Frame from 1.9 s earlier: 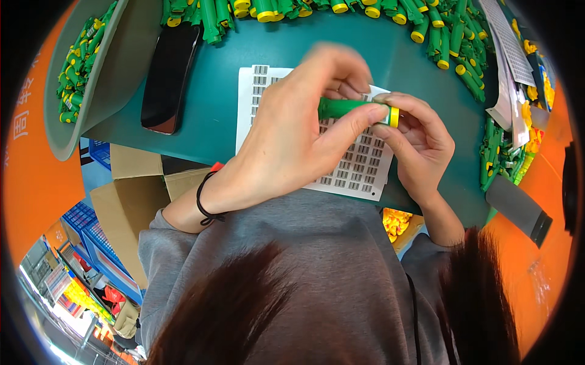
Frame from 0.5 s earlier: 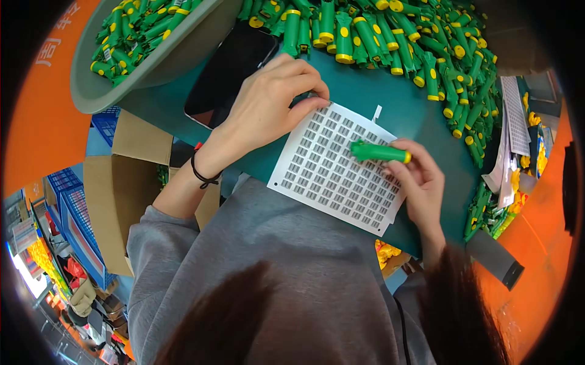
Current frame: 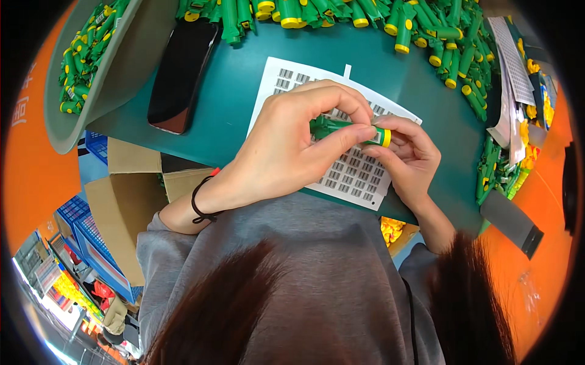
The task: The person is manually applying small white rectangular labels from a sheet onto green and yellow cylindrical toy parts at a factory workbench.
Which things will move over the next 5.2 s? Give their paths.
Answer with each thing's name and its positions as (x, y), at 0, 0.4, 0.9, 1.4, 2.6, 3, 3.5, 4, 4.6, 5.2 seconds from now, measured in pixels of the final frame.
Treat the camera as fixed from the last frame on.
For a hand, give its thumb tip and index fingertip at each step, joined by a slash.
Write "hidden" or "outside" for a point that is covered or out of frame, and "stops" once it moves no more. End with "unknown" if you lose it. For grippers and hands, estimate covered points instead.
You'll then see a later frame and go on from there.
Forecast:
white barcode label sheets: (343, 164) (343, 164) (343, 164) (343, 164) (343, 164) (343, 164) (343, 130) (357, 139) (344, 162) (342, 156)
green and yellow toy cylinder: (350, 130) (352, 131) (353, 133) (354, 134) (356, 116) hidden hidden hidden hidden hidden
small white barcode label: (377, 136) (379, 139) (381, 141) (381, 141) (365, 116) hidden hidden hidden hidden hidden
left hand: (359, 135)/(360, 126) (362, 137)/(362, 128) (361, 137)/(361, 130) (361, 138)/(360, 130) (371, 92)/(365, 128) (91, 39)/(90, 32) (286, 87)/(275, 60) (275, 84)/(270, 56) (286, 94)/(286, 65) (287, 92)/(288, 90)
right hand: (368, 152)/(376, 119) (370, 155)/(378, 121) (370, 152)/(379, 121) (371, 153)/(381, 124) (384, 145)/(388, 110) (418, 129)/(428, 111) (406, 127)/(414, 109) (409, 121)/(417, 97) (397, 126)/(398, 103) (401, 123)/(396, 123)

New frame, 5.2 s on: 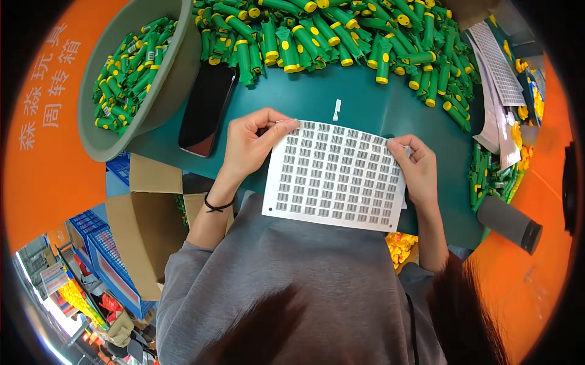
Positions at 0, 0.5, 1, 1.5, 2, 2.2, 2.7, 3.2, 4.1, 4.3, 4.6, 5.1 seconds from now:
white barcode label sheets: (336, 175) (330, 165) (330, 150) (327, 154) (330, 165) (328, 169) (329, 180) (325, 176) (328, 168) (326, 163) (322, 165) (325, 152)
left hand: (291, 125)/(293, 123) (339, 134)/(342, 124) (296, 113)/(284, 85) (287, 127)/(276, 103) (284, 134)/(278, 113) (291, 142)/(291, 119) (297, 147)/(297, 139) (300, 132)/(300, 129) (297, 124)/(299, 125) (302, 127)/(293, 111) (327, 137)/(325, 119) (316, 122)/(317, 95)
right hand: (388, 144)/(385, 145) (387, 151)/(392, 138) (394, 152)/(395, 143) (401, 168)/(415, 147) (397, 170)/(406, 156) (396, 167)/(407, 150) (383, 171)/(387, 163) (383, 158)/(384, 156) (384, 151)/(389, 142) (369, 151)/(370, 146) (368, 149)/(367, 149) (388, 146)/(389, 132)

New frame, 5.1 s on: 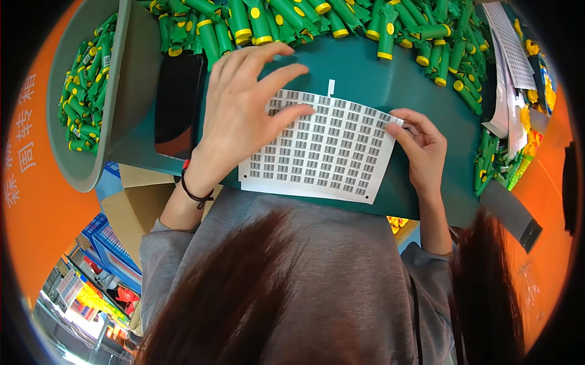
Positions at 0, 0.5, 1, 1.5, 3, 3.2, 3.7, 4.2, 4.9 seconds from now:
white barcode label sheets: (318, 148) (327, 157) stops
green and yellow toy cylinder: hidden hidden hidden (393, 102) (363, 113) (81, 80) hidden hidden hidden
small white barcode label: hidden hidden hidden (391, 100) (389, 123) (78, 85) hidden hidden hidden
left hand: (306, 107)/(304, 75) (358, 123)/(373, 111) (363, 114)/(363, 107) (369, 94)/(368, 84) (386, 124)/(373, 130) (100, 77)/(108, 58) (351, 118)/(356, 110) (352, 113)/(354, 102) (356, 114)/(354, 90)
right hand: (390, 128)/(392, 111) (393, 123)/(385, 113) (440, 52)/(437, 27) (396, 112)/(393, 84) (389, 133)/(399, 99) (397, 125)/(399, 109) (387, 120)/(390, 116) (386, 116)/(391, 116) (385, 60)/(400, 54)

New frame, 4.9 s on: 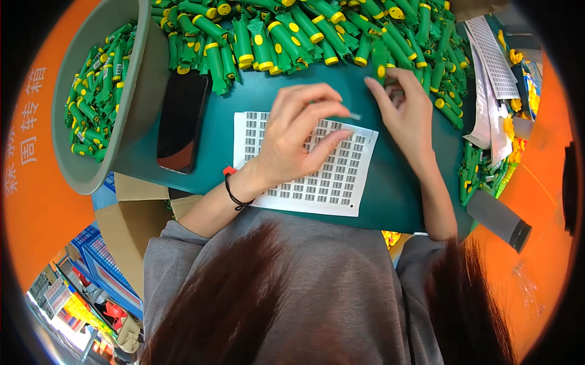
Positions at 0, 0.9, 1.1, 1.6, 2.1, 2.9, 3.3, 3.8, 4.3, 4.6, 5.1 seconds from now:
green and yellow toy cylinder: (380, 62) (359, 132) (360, 131) (364, 136) (97, 73) hidden hidden hidden hidden hidden hidden
green and yellow toy cylinder: hidden hidden hidden hidden hidden hidden hidden (395, 52) (391, 111) (371, 131) (355, 129)
small white barcode label: (354, 116) (381, 137) (381, 138) (377, 135) hidden hidden hidden hidden hidden hidden hidden
small white barcode label: hidden hidden hidden hidden hidden hidden hidden (331, 122) (364, 71) (351, 80) (380, 138)
left hand: (343, 133)/(341, 110) (363, 134)/(364, 126) (365, 133)/(363, 124) (367, 136)/(359, 131) (99, 80)/(89, 61) (333, 129)/(330, 120) (326, 132)/(329, 123) (320, 125)/(320, 114) (364, 142)/(344, 69) (346, 139)/(331, 74) (360, 134)/(358, 125)
right hand: (370, 83)/(384, 76) (374, 153)/(386, 122) (375, 153)/(388, 121) (377, 154)/(389, 124) (367, 134)/(371, 123) (367, 135)/(371, 131) (371, 133)/(372, 130) (404, 65)/(416, 54) (383, 126)/(358, 102) (380, 148)/(387, 118) (374, 151)/(383, 119)

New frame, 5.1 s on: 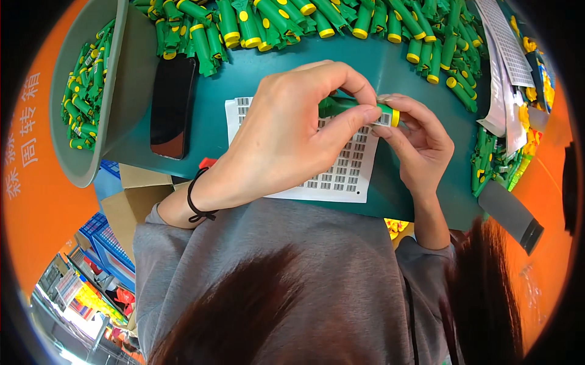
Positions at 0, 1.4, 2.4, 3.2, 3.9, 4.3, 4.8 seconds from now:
green and yellow toy cylinder: (355, 109) (345, 117) hidden hidden hidden hidden hidden
green and yellow toy cylinder: (435, 62) (435, 62) (435, 62) (435, 62) (350, 109) (349, 111) (355, 116)
small white barcode label: hidden hidden hidden (322, 86) (379, 123) (375, 121) hidden
left hand: (360, 114)/(357, 104) (367, 125)/(359, 130) (316, 110)/(317, 100) (309, 92)/(308, 82) (357, 116)/(357, 108) (362, 117)/(360, 107) (371, 128)/(367, 119)
right hand: (378, 133)/(387, 98) (369, 141)/(376, 101) (374, 110)/(376, 106) (443, 81)/(458, 78) (379, 133)/(386, 99) (376, 137)/(380, 103) (373, 141)/(379, 104)

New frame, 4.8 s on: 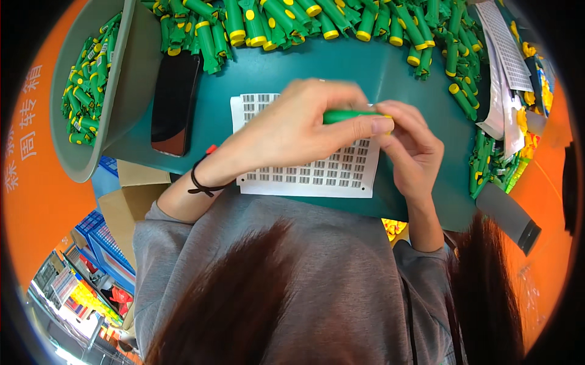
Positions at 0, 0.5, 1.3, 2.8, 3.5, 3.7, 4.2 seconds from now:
green and yellow toy cylinder: hidden (420, 60) (398, 74) (340, 114) (78, 86) hidden hidden
green and yellow toy cylinder: hidden hidden hidden (401, 38) (401, 38) (397, 34) (341, 100)
small white barcode label: hidden hidden (309, 101) (358, 119) (74, 89) hidden hidden
left hand: (371, 129)/(366, 120) (78, 80)/(61, 74) (302, 105)/(301, 93) (341, 116)/(336, 107) (56, 85)/(88, 59) (71, 76)/(63, 69) (290, 107)/(286, 91)
right hand: (372, 142)/(378, 106) (432, 58)/(424, 40) (393, 102)/(387, 81) (361, 132)/(364, 103) (413, 64)/(412, 49) (394, 49)/(409, 43) (361, 111)/(354, 89)

